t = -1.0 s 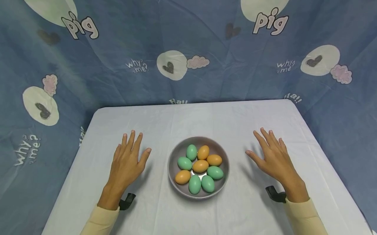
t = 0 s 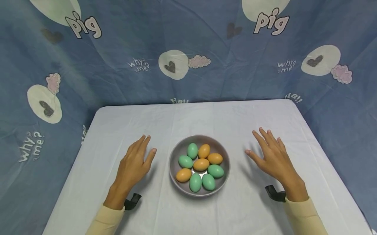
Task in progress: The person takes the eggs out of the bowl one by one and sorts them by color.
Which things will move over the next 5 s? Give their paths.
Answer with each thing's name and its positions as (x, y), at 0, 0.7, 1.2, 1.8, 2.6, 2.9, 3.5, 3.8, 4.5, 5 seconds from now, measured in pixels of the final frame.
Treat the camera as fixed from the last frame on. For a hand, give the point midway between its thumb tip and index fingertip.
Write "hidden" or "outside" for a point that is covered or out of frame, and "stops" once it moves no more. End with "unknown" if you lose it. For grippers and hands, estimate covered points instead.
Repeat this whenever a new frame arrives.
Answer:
left hand: (147, 143) (159, 149) (167, 154) stops
right hand: (244, 142) (241, 142) (238, 142) (233, 142) (219, 145) (212, 149) (200, 152) (197, 154) (192, 159) (191, 163)

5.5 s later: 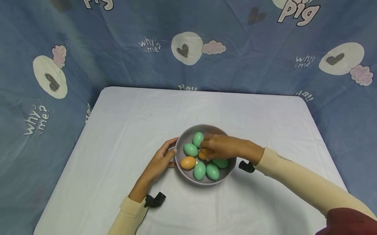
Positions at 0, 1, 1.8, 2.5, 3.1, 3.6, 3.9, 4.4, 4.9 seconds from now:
orange egg: (206, 154) (205, 156) (206, 157) (206, 157) (209, 154) (223, 148) (237, 143) (258, 144) (262, 144)
right hand: (199, 155) (198, 157) (198, 159) (199, 158) (203, 155) (217, 149) (230, 145) (250, 145) (255, 144)

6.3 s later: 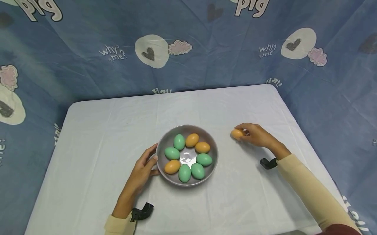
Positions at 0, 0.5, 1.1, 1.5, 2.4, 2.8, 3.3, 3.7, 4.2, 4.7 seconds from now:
right hand: (232, 134) (232, 134) (232, 133) (234, 128) (215, 126) (204, 128) (186, 136) (173, 144) (162, 155) (160, 161)

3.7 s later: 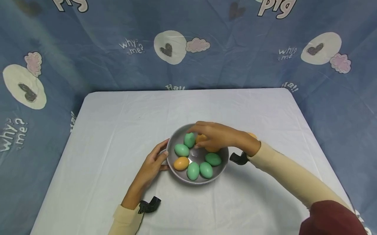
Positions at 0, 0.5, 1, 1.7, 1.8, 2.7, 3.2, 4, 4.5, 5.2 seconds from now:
right hand: (186, 141) (175, 151) (172, 157) (172, 163) (172, 163) (172, 164) (172, 164) (173, 164) (174, 163) (179, 159)

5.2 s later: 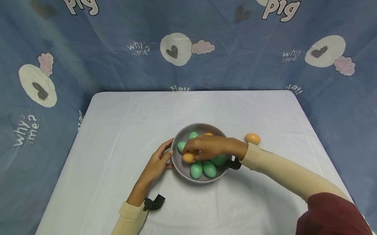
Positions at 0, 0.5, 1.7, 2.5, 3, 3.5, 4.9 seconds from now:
orange egg: (190, 157) (196, 154) (246, 134) (263, 127) (262, 128) (261, 130) (260, 131)
right hand: (183, 157) (189, 154) (238, 135) (255, 127) (254, 128) stops

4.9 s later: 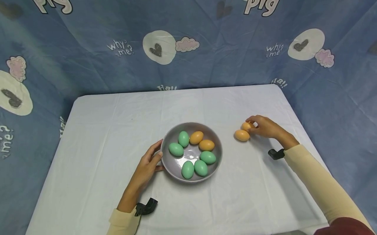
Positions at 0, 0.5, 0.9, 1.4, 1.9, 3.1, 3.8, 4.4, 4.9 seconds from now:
right hand: (241, 126) (240, 126) (237, 126) (224, 126) (210, 125) (186, 132) (184, 138) (186, 140) (184, 143)

